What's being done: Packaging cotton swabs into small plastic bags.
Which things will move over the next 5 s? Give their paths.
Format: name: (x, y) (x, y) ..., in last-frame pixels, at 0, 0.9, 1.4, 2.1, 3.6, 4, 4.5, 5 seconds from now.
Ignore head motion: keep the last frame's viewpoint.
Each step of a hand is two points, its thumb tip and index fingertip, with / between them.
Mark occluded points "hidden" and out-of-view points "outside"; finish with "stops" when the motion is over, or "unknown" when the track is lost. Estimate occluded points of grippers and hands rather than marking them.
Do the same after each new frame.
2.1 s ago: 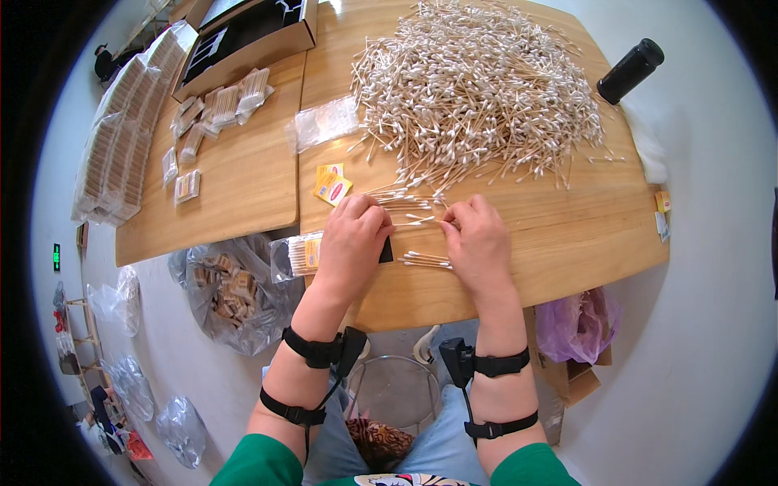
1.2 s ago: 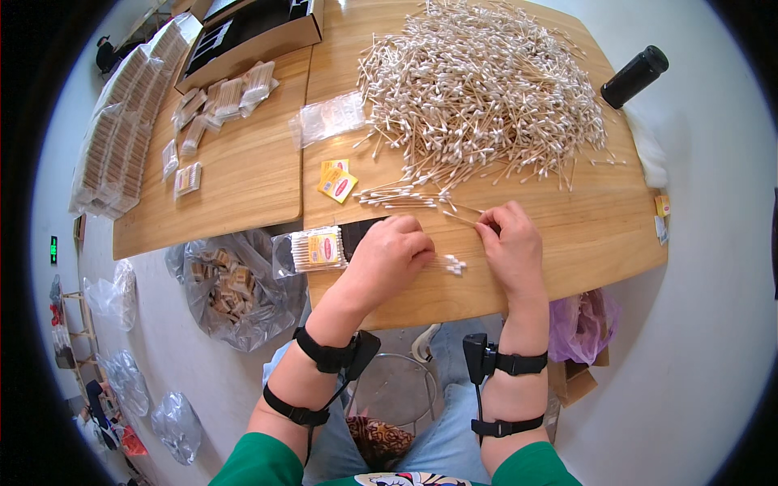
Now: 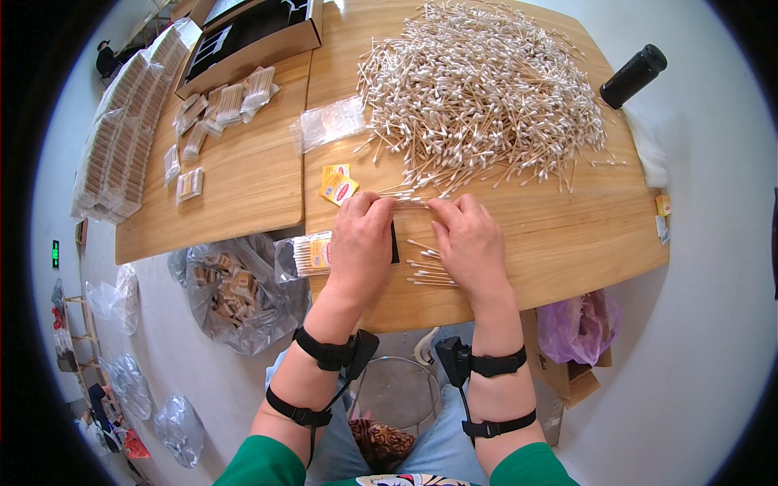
small bunch of cotton swabs: (430, 269) (430, 269) (430, 269) (430, 269) (414, 262) (409, 262) (416, 258) (420, 256)
left hand: (394, 219)/(396, 210) (386, 216)/(382, 213) (418, 228)/(414, 220) (411, 229)/(424, 213) (368, 235)/(394, 211) (380, 237)/(406, 209) stops
right hand: (437, 223)/(437, 212) (455, 238)/(460, 235) (458, 222)/(465, 215) (519, 211)/(524, 209) (474, 222)/(447, 209) (448, 229)/(422, 211) (467, 221)/(439, 205) (440, 252)/(446, 250)

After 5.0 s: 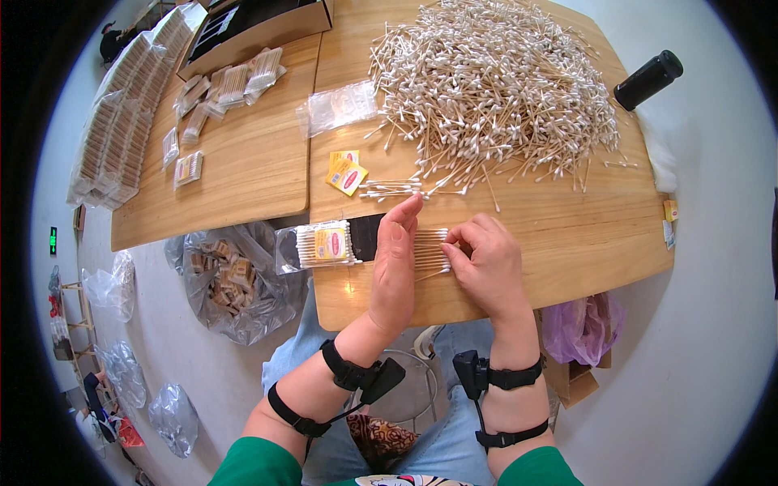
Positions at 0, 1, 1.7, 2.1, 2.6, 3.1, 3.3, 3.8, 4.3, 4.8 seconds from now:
left hand: (392, 225)/(414, 197) (405, 249)/(426, 279) (389, 232)/(405, 201) (392, 227)/(415, 196) unknown
right hand: (448, 247)/(455, 244) (463, 229)/(456, 220) (454, 222)/(447, 201) (482, 229)/(465, 244) (468, 244)/(463, 261) (467, 242)/(462, 255) (467, 238)/(463, 251) (463, 235)/(461, 246) (461, 231)/(459, 236) (438, 262)/(449, 220)

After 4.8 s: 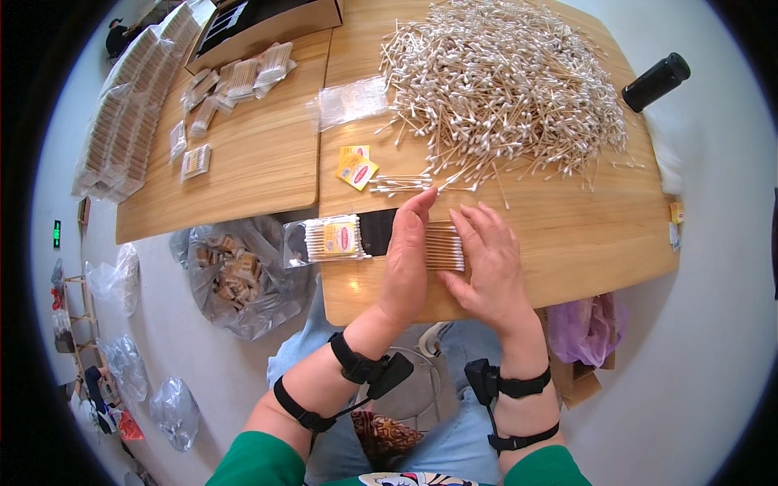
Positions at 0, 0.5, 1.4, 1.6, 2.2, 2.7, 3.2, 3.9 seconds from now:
small bunch of cotton swabs: (441, 245) (431, 241) (376, 233) (366, 234) (375, 232) hidden hidden hidden
left hand: (407, 216)/(429, 191) (359, 204)/(388, 188) (310, 214)/(319, 226) (311, 214)/(321, 224) (310, 259)/(320, 209) (327, 245)/(330, 200) (315, 247)/(315, 212) (339, 209)/(334, 183)
right hand: (448, 258)/(460, 216) (440, 259)/(449, 213) (391, 251)/(395, 207) (374, 251)/(378, 207) (377, 266)/(401, 203) (344, 278)/(360, 213) (315, 281)/(325, 216) (341, 252)/(332, 176)

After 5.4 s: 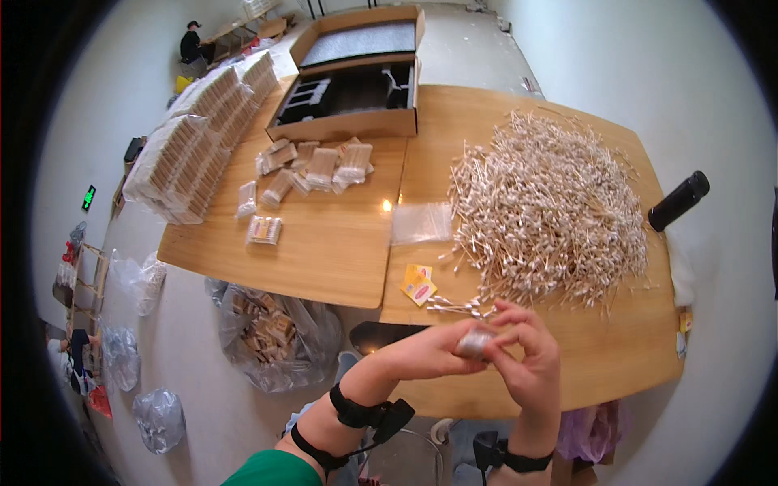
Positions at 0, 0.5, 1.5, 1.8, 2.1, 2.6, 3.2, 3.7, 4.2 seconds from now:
clear swab bag with yellow label: (474, 343) (461, 349) (478, 361) (474, 374) (470, 351) (480, 341) (486, 330) stops
left hand: (485, 367)/(499, 339) (474, 366)/(488, 359) (495, 359)/(500, 353) (490, 368)/(495, 359) (487, 356)/(490, 339) (488, 337)/(487, 329) (479, 325)/(486, 318) (475, 326)/(471, 323) (477, 329)/(472, 323)
right hand: (482, 350)/(489, 347) (467, 355)/(461, 332) (490, 358)/(482, 336) (474, 370)/(466, 350) (491, 354)/(490, 340) (496, 338)/(499, 334) (503, 330)/(509, 330) stops

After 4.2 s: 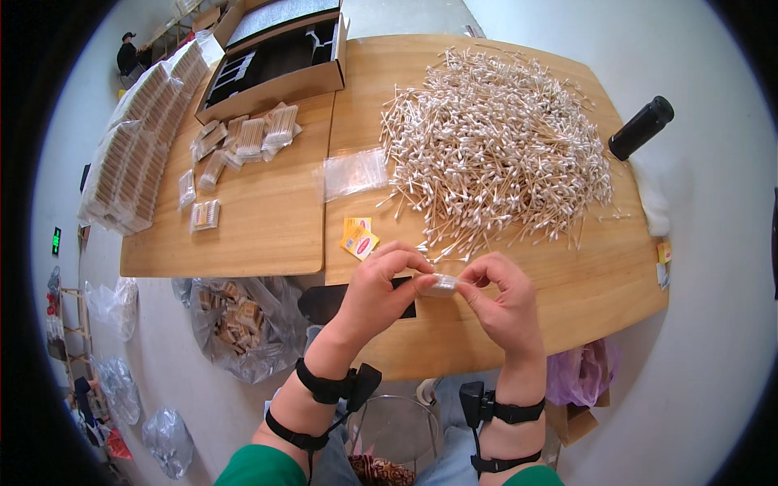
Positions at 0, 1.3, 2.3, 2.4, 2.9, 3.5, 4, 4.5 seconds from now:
clear swab bag with yellow label: (440, 286) (432, 285) (434, 285) (434, 286) (445, 287) (454, 290) (456, 292) (465, 291)
left hand: (431, 280)/(424, 274) (448, 285)/(432, 281) (420, 276)/(431, 277) (420, 276)/(432, 277) (434, 277)/(439, 272) (445, 285)/(433, 283) (442, 281)/(426, 280) (450, 290)/(430, 285)
right hand: (463, 284)/(469, 281) (456, 281)/(466, 277) (448, 274)/(453, 279) (447, 275)/(452, 279) (447, 283)/(449, 280) (453, 284)/(462, 282) (462, 284)/(480, 287) (470, 283)/(483, 286)

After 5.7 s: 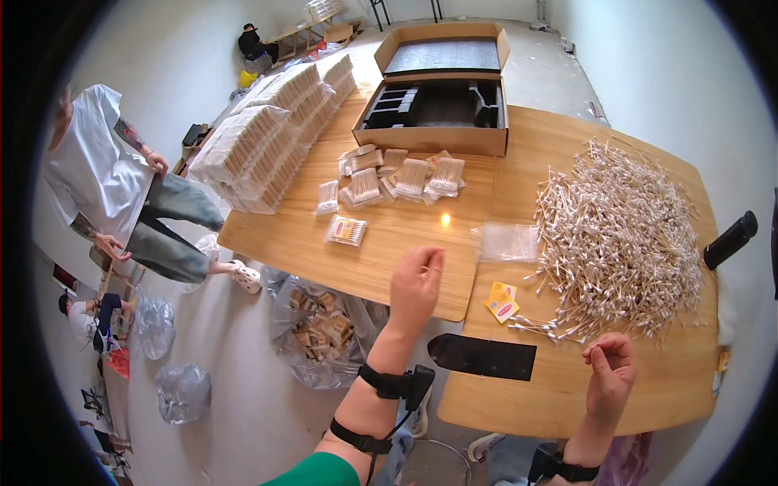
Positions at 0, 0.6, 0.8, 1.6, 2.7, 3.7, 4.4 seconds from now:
empty clear plastic bag: hidden hidden hidden (572, 342) (547, 412) (483, 359) (438, 339)
left hand: (436, 254)/(432, 250) (484, 271)/(478, 246) (476, 268)/(470, 243) (575, 337)/(574, 322) (542, 380)/(534, 382) (481, 388)/(482, 353) (429, 349)/(440, 325)
right hand: (592, 349)/(601, 345) (601, 343)/(605, 340) (607, 344)/(610, 341) (584, 349)/(579, 347) (560, 379)/(557, 378) (521, 393)/(502, 372) (563, 364)/(563, 342)

